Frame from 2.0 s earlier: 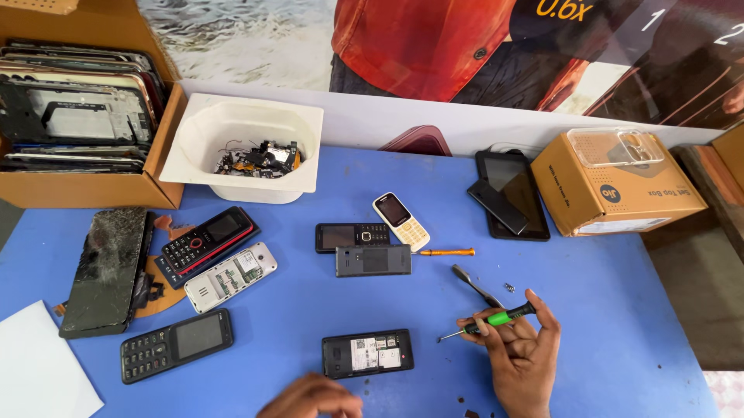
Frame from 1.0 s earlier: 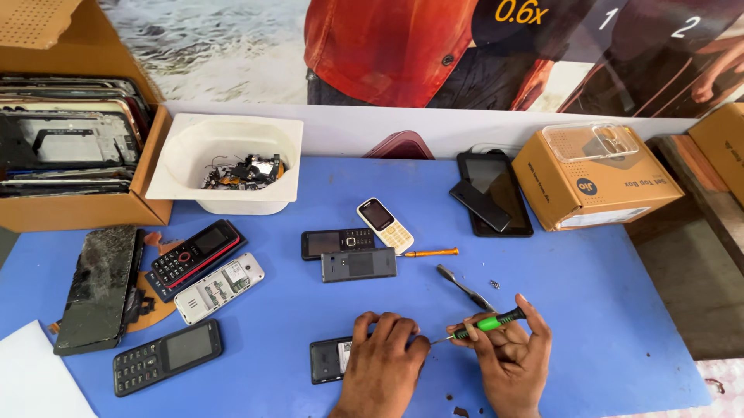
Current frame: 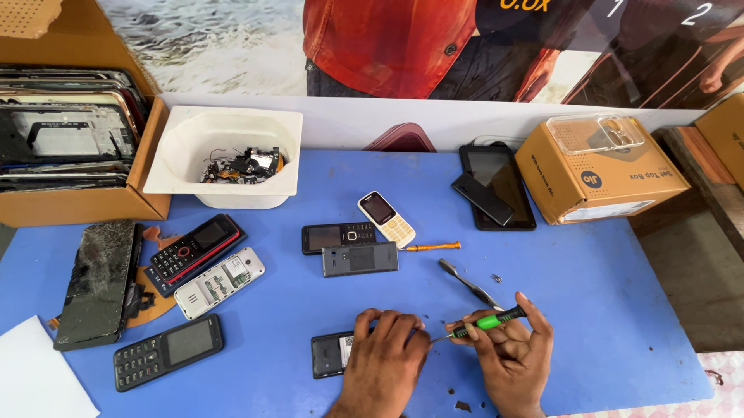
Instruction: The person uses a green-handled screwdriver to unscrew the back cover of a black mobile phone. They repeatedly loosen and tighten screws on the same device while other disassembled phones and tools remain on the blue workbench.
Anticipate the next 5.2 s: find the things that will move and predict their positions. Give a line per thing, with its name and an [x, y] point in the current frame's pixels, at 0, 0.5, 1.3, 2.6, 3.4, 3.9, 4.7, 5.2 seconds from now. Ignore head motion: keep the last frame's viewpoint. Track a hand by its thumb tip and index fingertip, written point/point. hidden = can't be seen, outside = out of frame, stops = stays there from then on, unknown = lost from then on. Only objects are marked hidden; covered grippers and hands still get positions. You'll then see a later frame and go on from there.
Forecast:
green-handled screwdriver: [487, 323] [490, 331] [490, 327] [463, 332] [448, 332] [444, 341] [441, 345] [441, 346]
left hand: [427, 349]/[421, 340] [429, 350]/[421, 339] [431, 349]/[419, 342] [330, 390]/[310, 323] [325, 391]/[324, 334] [326, 390]/[325, 334] [328, 396]/[325, 338] [329, 396]/[325, 338]
right hand: [477, 328]/[521, 293] [480, 336]/[528, 303] [477, 330]/[525, 301] [451, 336]/[500, 307] [441, 336]/[483, 308] [437, 345]/[481, 322] [435, 350]/[477, 329] [437, 351]/[477, 331]

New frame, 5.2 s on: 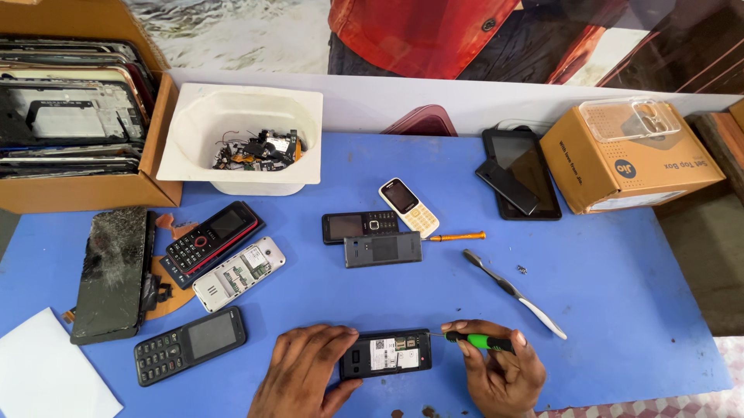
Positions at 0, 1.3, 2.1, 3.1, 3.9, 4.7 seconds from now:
green-handled screwdriver: [478, 341] [443, 321] [434, 316] [432, 316] [444, 306] [432, 312]
right hand: [470, 345]/[520, 328] [431, 334]/[456, 303] [428, 328]/[442, 296] [428, 329]/[437, 297] [432, 312]/[457, 281] [430, 323]/[433, 291]

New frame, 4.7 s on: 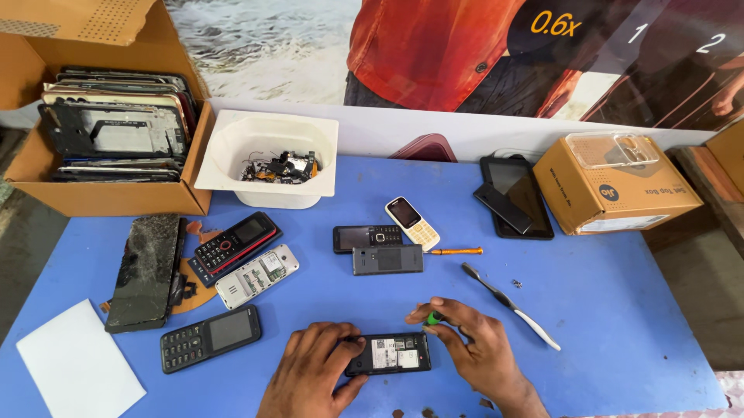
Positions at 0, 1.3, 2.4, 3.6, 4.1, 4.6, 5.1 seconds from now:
green-handled screwdriver: [432, 319] [443, 321] [436, 322] [440, 329] [440, 319] [444, 329] [445, 319]
left hand: [362, 386]/[361, 343] [363, 388]/[361, 344] [363, 389]/[361, 345] [363, 389]/[362, 345] [365, 390]/[362, 347] [364, 389]/[362, 346] [366, 387]/[352, 317]
right hand: [431, 331]/[432, 299] [427, 328]/[454, 297] [431, 337]/[444, 305] [442, 334]/[452, 310] [443, 325]/[447, 296] [443, 335]/[458, 309] [446, 329]/[454, 296]

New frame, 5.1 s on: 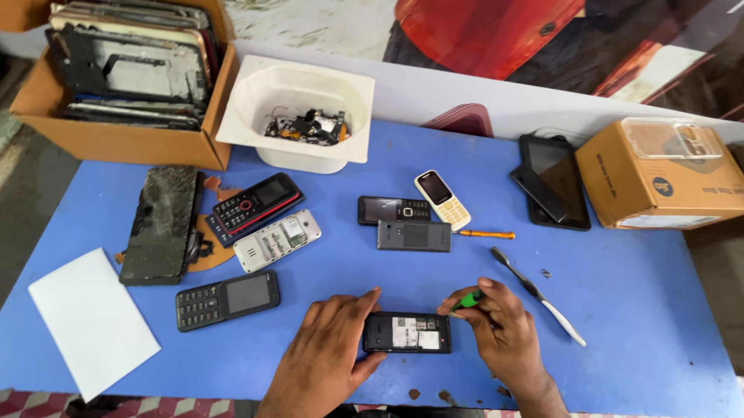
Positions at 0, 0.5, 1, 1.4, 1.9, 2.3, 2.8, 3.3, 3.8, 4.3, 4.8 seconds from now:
green-handled screwdriver: [468, 301] [470, 305] [469, 297] [472, 314] [477, 314] [595, 326] [563, 322] [569, 315] [566, 296] [555, 293] [565, 305]
right hand: [467, 310]/[483, 278] [462, 311]/[491, 284] [466, 309]/[480, 270] [464, 317]/[493, 295] [467, 317]/[502, 300] [564, 327]/[647, 317] [546, 330]/[603, 301] [552, 322]/[609, 297] [545, 300]/[603, 279] [537, 297]/[588, 274] [543, 304]/[603, 287]

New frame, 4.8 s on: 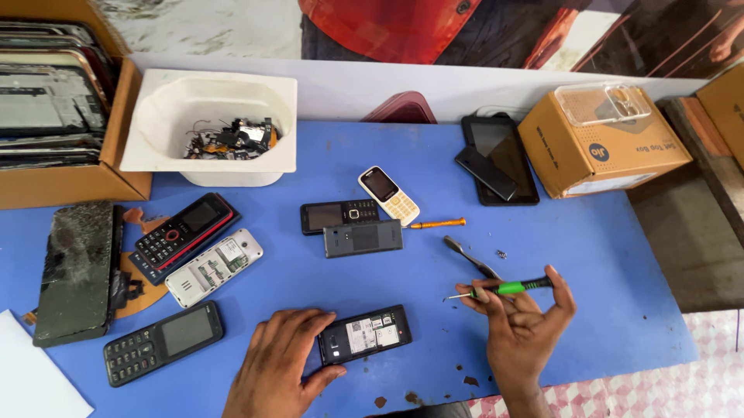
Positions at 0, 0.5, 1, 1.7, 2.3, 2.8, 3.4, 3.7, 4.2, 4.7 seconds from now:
green-handled screwdriver: [509, 288] [429, 326] [377, 339] [363, 347] [359, 350] [358, 358] [356, 357] [356, 356] [352, 355] [360, 347]
left hand: [342, 375]/[329, 308] [320, 371]/[297, 322] [258, 329]/[264, 338] [271, 331]/[267, 340] [278, 332]/[273, 339] [280, 334]/[275, 339] [297, 351]/[291, 326] [291, 356]/[300, 324] [305, 370]/[307, 336] [310, 382]/[304, 374]
right hand: [490, 290]/[543, 266] [408, 331]/[469, 300] [363, 349]/[408, 313] [350, 354]/[383, 321] [347, 356]/[379, 326] [344, 363]/[379, 335] [344, 365]/[377, 335] [345, 364]/[376, 337] [341, 363]/[371, 336] [343, 360]/[383, 318]

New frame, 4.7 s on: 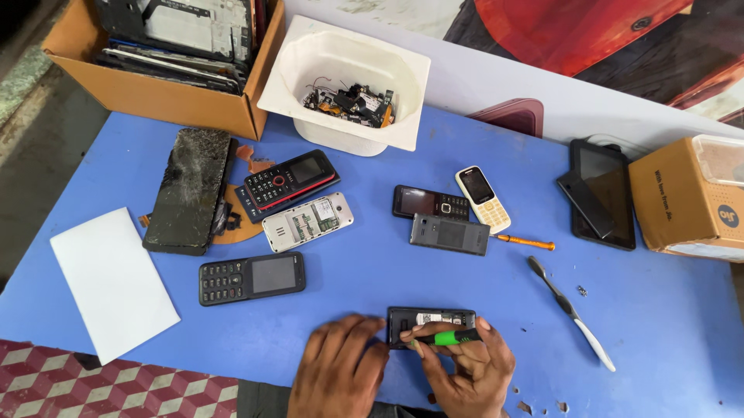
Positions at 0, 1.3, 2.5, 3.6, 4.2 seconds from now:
green-handled screwdriver: [445, 338] [459, 326] [442, 349] [417, 332] [426, 332]
left hand: [381, 357]/[378, 348] [391, 354]/[386, 343] [390, 355]/[395, 300] [375, 348]/[390, 285] [372, 348]/[385, 286]
right hand: [419, 345]/[482, 316] [443, 331]/[495, 301] [424, 350]/[475, 339] [409, 345]/[423, 316] [403, 341]/[442, 305]

